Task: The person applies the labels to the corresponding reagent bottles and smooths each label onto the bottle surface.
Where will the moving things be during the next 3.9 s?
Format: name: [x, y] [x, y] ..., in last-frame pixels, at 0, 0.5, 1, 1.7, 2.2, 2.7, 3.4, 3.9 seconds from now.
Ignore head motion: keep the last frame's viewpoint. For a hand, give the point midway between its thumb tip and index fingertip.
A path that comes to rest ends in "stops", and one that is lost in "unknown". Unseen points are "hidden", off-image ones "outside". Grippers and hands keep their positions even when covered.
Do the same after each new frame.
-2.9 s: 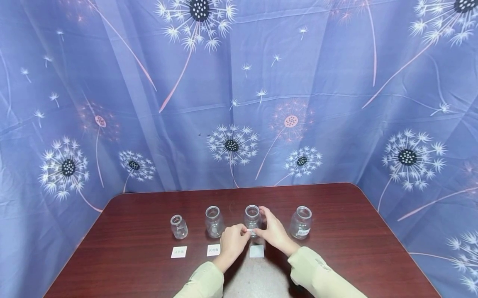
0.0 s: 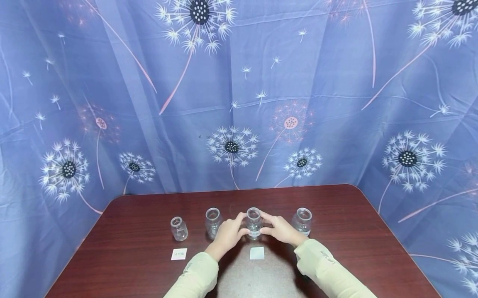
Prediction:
left hand: [251, 223] [251, 223] [250, 219] [213, 216] [204, 236] [212, 249] [212, 253] [211, 253]
right hand: [260, 221] [258, 222] [262, 220] [242, 222] [221, 243] [219, 249] [219, 252] [220, 253]

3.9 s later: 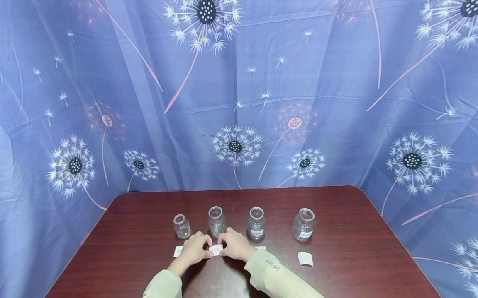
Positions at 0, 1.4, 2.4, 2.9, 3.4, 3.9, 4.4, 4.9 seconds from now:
white printed label: [216, 249] [215, 249] [214, 253] [218, 253] [222, 254] [222, 254] [223, 253] [225, 252]
left hand: [214, 251] [217, 249] [218, 254] [221, 252] [226, 256] [227, 255] [227, 251] [224, 256]

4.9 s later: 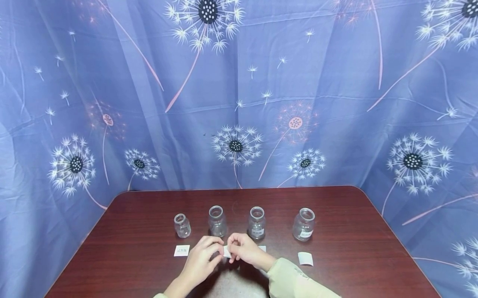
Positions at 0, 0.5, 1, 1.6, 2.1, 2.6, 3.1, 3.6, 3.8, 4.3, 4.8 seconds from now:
white printed label: [226, 252] [224, 249] [220, 250] [218, 249] [218, 249] [216, 247] [216, 234] stops
left hand: [224, 256] [220, 251] [217, 251] [218, 251] [219, 249] [213, 245] [212, 234] [212, 232] stops
right hand: [230, 249] [233, 246] [230, 245] [223, 248] [225, 251] [225, 248] [223, 237] [224, 235] [224, 235] [224, 235] [225, 224]

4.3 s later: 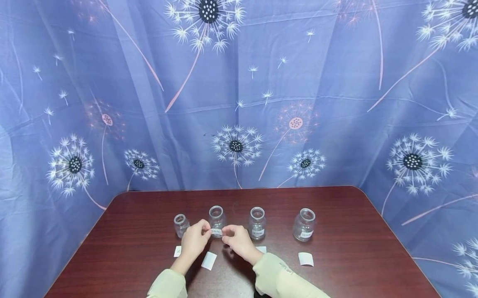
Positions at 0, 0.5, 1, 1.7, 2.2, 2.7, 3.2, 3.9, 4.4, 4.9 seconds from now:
left hand: [212, 231] [212, 231] [212, 231] [213, 230] [214, 221] stops
right hand: [225, 235] [225, 224] [221, 219] stops

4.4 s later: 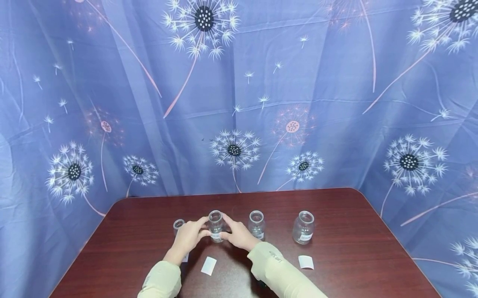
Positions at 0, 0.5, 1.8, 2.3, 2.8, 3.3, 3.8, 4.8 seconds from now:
left hand: [213, 227] [214, 228] [214, 229] [214, 229] [214, 231] [215, 230] [200, 229] [179, 254]
right hand: [221, 223] [220, 225] [222, 225] [222, 226] [220, 227] [221, 227] [219, 220] [187, 256]

